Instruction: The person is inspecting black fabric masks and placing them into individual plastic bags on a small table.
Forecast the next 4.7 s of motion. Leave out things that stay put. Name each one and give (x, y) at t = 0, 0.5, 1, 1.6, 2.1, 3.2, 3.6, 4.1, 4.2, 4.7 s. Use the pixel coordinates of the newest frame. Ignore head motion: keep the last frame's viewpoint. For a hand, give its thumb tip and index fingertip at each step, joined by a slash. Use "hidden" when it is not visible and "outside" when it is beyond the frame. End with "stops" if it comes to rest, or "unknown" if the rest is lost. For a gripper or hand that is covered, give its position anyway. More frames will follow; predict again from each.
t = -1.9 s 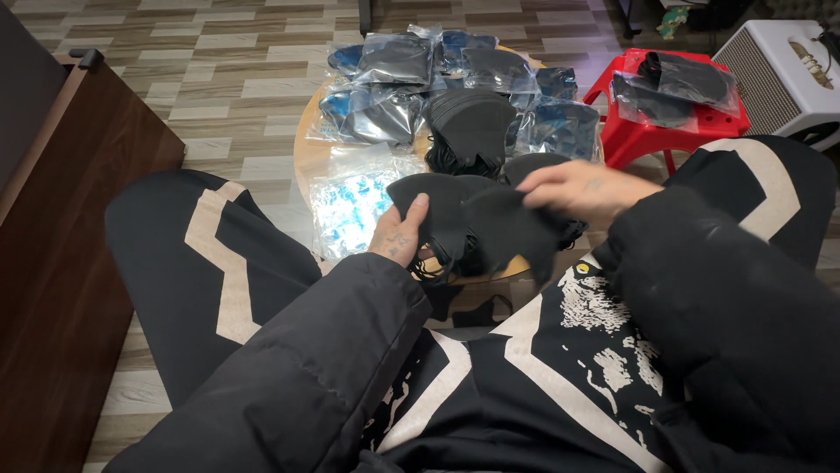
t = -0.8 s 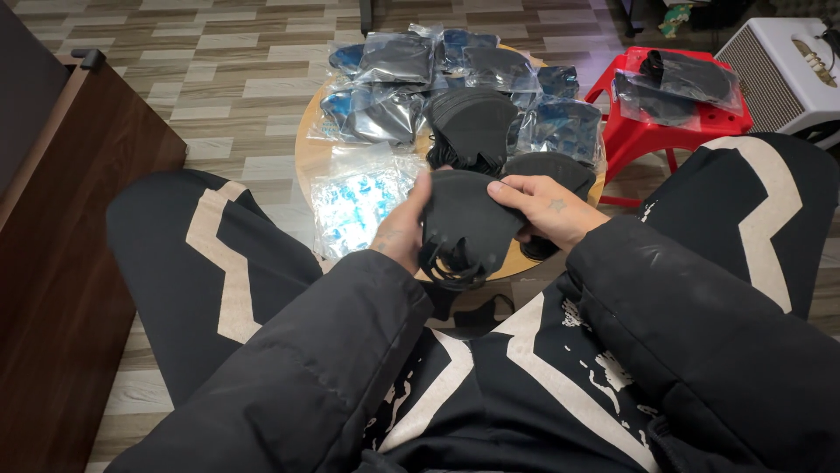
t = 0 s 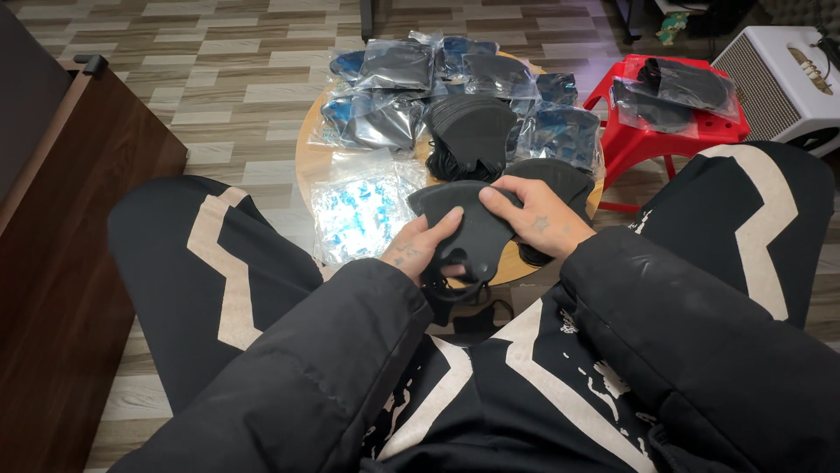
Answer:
small stack of black masks: (462, 227) (440, 221) (442, 220) (441, 220) (441, 216) (463, 224) (465, 225) (461, 225) (460, 221) (439, 223)
black fabric mask: (553, 177) (553, 177) (537, 189) (541, 191) (487, 215) (466, 224) hidden hidden hidden hidden
left hand: (465, 205)/(460, 211) (429, 206)/(416, 212) (431, 208)/(420, 213) (435, 207)/(424, 213) (441, 204)/(429, 212) (415, 175)/(434, 167) (421, 177)/(442, 172) (466, 211)/(459, 219) (451, 210)/(443, 218) (427, 217)/(413, 223)
right hand: (481, 190)/(481, 205) (551, 193)/(554, 186) (549, 198)/(551, 194) (576, 176)/(577, 164) (523, 190)/(520, 183) (483, 190)/(481, 214) (482, 189)/(477, 213) (475, 184)/(475, 200) (485, 180)/(488, 193) (532, 200)/(538, 197)

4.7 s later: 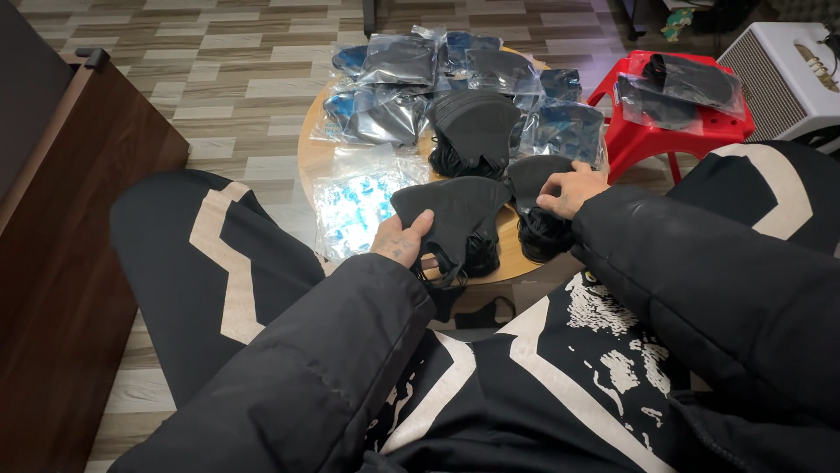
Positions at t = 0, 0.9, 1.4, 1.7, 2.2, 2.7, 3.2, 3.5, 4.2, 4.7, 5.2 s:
small stack of black masks: (442, 218) (440, 211) (458, 220) (466, 219) (468, 215) (477, 220) (507, 181) (506, 184) (502, 186) (499, 188) (488, 126)
black fabric mask: (537, 181) (547, 184) (469, 217) (473, 215) hidden hidden hidden hidden hidden hidden hidden
clear plastic bag: (361, 205) (361, 205) (361, 205) (361, 205) (361, 205) (361, 205) (361, 205) (361, 205) (376, 202) (379, 201) (395, 161)
left hand: (430, 212)/(416, 218) (434, 199)/(424, 206) (464, 202)/(457, 210) (447, 168)/(460, 199) (418, 165)/(441, 158) (458, 200)/(452, 192) (381, 203)/(367, 200) (384, 220)/(359, 210) (352, 214)/(325, 207) (366, 193)/(349, 189) (399, 159)/(391, 159)
right hand: (536, 196)/(542, 193) (565, 163)/(563, 161) (490, 207)/(501, 199) (493, 201)/(503, 187) (489, 180)/(489, 203) (487, 176)/(491, 186) (508, 174)/(515, 175) (506, 175)/(511, 176) (507, 178)/(512, 176) (502, 182)/(506, 177) (501, 125)/(496, 102)

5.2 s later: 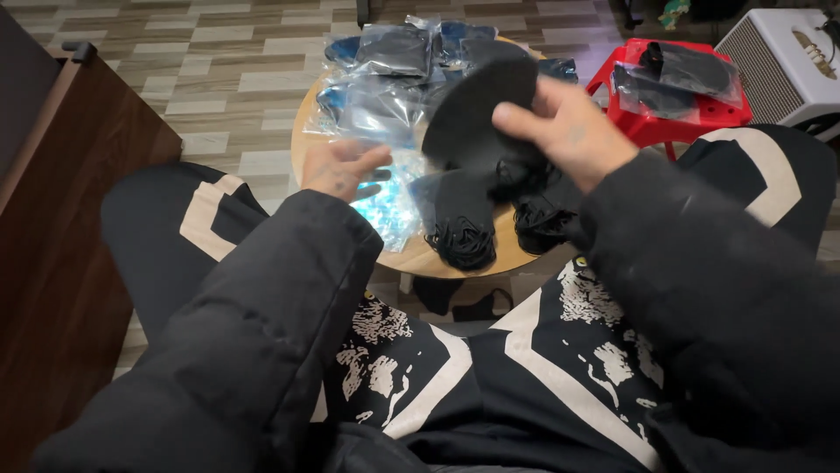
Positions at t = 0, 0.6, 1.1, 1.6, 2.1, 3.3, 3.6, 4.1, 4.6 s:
small stack of black masks: (480, 116) (503, 132) (517, 133) (496, 162) (488, 163) (465, 183) (459, 189) (431, 139) (476, 123)
clear plastic bag: (381, 151) (447, 203) (451, 191) (455, 190) (466, 183) (469, 181) (467, 186) (419, 128) (469, 106)
left hand: (391, 151)/(384, 151) (456, 185)/(456, 174) (460, 186)/(454, 163) (474, 189)/(467, 169) (474, 183)/(464, 164) (455, 177)/(440, 159) (460, 179)/(445, 166) (404, 130)/(397, 130) (438, 129)/(439, 134)
right hand: (493, 115)/(488, 91) (512, 125)/(491, 110) (530, 118)/(515, 106) (496, 163)/(478, 144) (500, 167)/(490, 156) (479, 171)/(489, 180) (454, 182)/(471, 196) (510, 171)/(502, 185) (515, 156)/(515, 162)

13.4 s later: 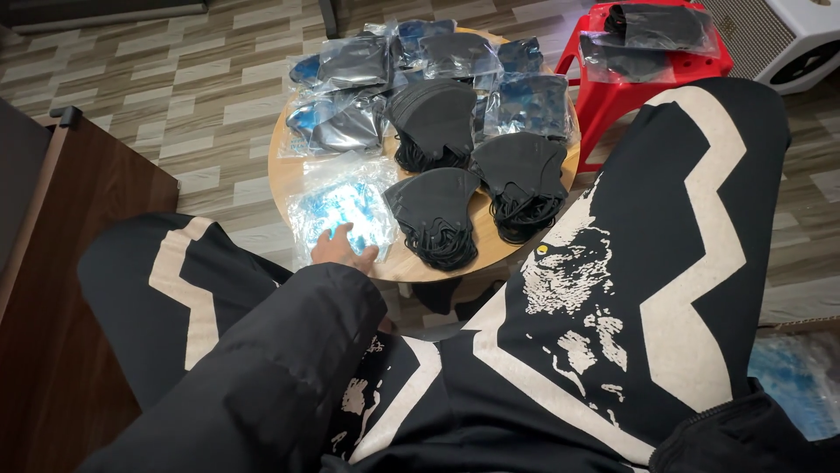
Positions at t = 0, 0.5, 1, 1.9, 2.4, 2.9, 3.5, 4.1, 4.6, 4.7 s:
thick stack of black masks: hidden hidden (611, 69) (396, 193) (388, 187) (386, 175) (393, 173) (417, 219) (421, 205) (419, 206)
left hand: (373, 246)/(347, 228) (349, 200)/(336, 182) (347, 117)/(361, 81) (379, 152)/(405, 148) (369, 142)/(410, 153) (359, 133)/(416, 139) (366, 140)/(416, 150) (422, 210)/(372, 202) (426, 211)/(386, 199) (417, 206)/(380, 197)

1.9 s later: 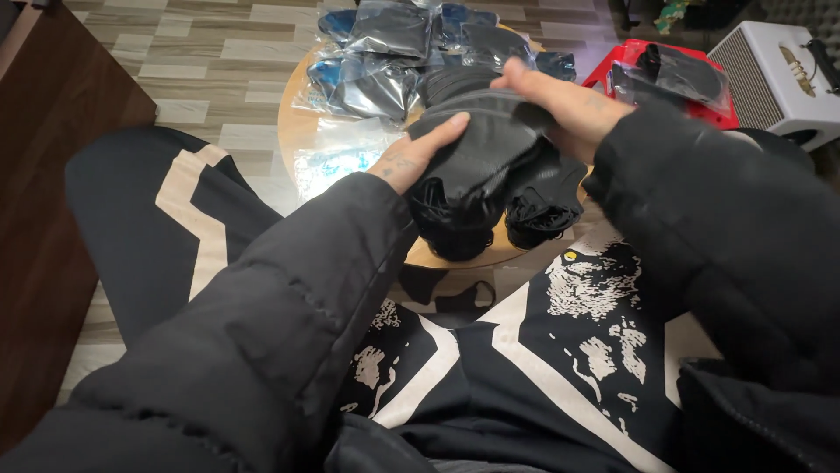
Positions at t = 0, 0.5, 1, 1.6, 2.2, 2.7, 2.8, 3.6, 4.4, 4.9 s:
thick stack of black masks: (480, 158) (483, 148) (475, 136) (473, 138) (457, 195) (451, 184) (450, 184) (460, 186) stops
black fabric mask: hidden hidden hidden hidden hidden hidden hidden (456, 163) (403, 178) (403, 191)
left hand: (467, 112)/(472, 119) (467, 97)/(476, 125) (454, 86)/(486, 111) (455, 97)/(480, 124) (460, 187)/(399, 171) (454, 191)/(408, 172) (445, 184)/(402, 168) (409, 197)/(391, 182) (398, 162)/(378, 178) (397, 179)/(381, 190)
right hand: (507, 63)/(484, 94) (568, 30)/(500, 69) (572, 40)/(518, 60) (559, 52)/(510, 72) (455, 192)/(465, 175) (458, 171)/(466, 139) (460, 167)/(471, 135) (482, 166)/(498, 138) (475, 150)/(477, 140) (486, 175)/(500, 142)

